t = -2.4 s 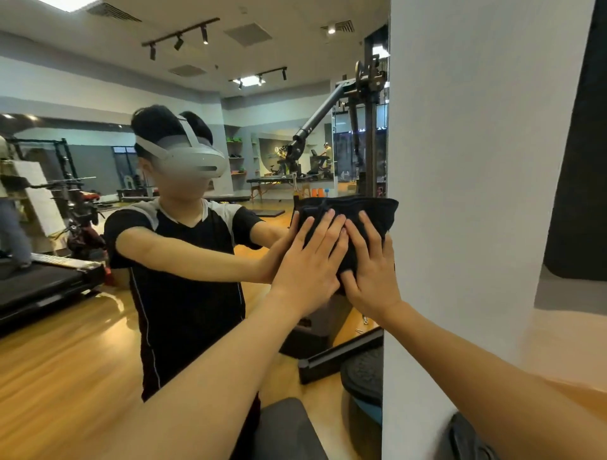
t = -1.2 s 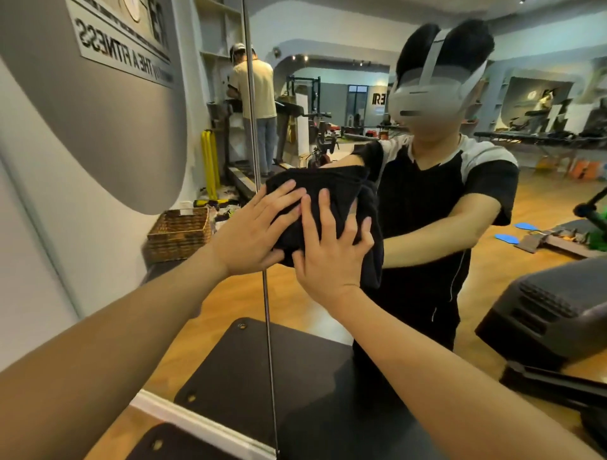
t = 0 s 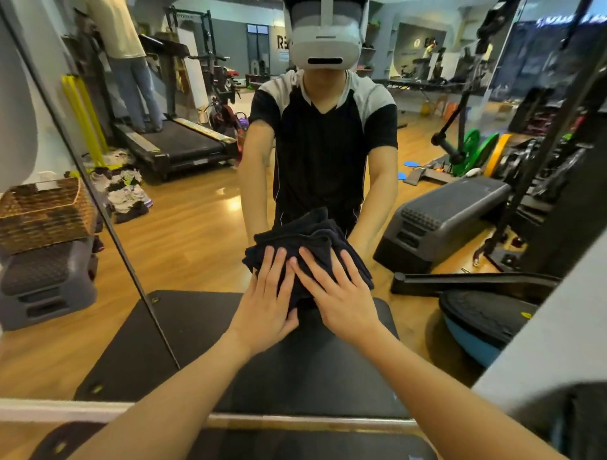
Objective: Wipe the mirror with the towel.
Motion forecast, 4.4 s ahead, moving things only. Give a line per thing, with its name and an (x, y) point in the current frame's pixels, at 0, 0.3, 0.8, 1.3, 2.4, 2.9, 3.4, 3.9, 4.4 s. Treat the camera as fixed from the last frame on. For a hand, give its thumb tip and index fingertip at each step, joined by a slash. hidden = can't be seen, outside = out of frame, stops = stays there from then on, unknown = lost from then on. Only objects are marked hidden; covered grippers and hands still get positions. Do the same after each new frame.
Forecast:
black towel: (307, 264) (365, 229) (543, 180) (577, 210) (427, 277) (314, 276) (191, 277) (172, 299) (195, 319)
left hand: (294, 308)/(287, 257) (369, 274)/(363, 220) (521, 230)/(552, 166) (563, 248)/(599, 196) (389, 288)/(409, 263) (278, 286)/(288, 264) (158, 284)/(163, 266) (157, 306)/(149, 292) (196, 338)/(178, 316)
right hand: (314, 286)/(300, 256) (384, 253)/(381, 218) (537, 212)/(575, 168) (572, 232)/outside (389, 300)/(420, 261) (278, 294)/(300, 261) (168, 307)/(176, 268) (164, 324)/(158, 295) (202, 338)/(184, 319)

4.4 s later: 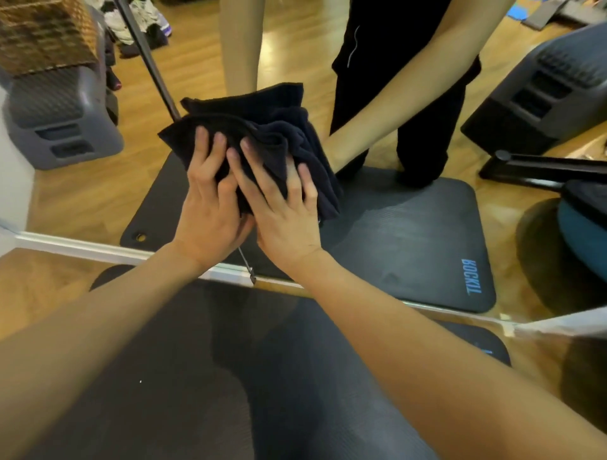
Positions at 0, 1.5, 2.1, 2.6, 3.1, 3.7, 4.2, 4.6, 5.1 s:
black towel: (254, 156) outside outside (487, 253) (280, 225) (271, 248) (356, 259) (510, 278) (583, 295)
left hand: (255, 190)/(227, 147) outside outside (444, 254)/(473, 239) (249, 230)/(262, 213) (245, 259)/(254, 240) (339, 288)/(343, 259) (475, 304)/(505, 283) (544, 318)/(588, 299)
right hand: (268, 189)/(239, 152) outside outside (441, 267)/(500, 244) (271, 245)/(284, 216) (268, 268)/(265, 245) (364, 278)/(351, 260) (520, 304)/(520, 281) (568, 317)/(591, 296)

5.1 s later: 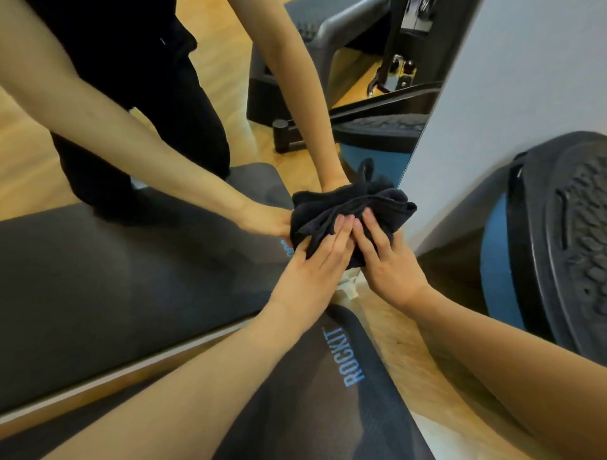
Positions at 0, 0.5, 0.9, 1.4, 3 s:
black towel: (351, 221) (288, 275) (161, 322) outside outside
left hand: (332, 269)/(345, 223) (256, 308)/(276, 275) (114, 357)/(133, 327) outside outside
right hand: (365, 252)/(358, 219) (307, 316)/(285, 269) (186, 354)/(156, 316) outside outside

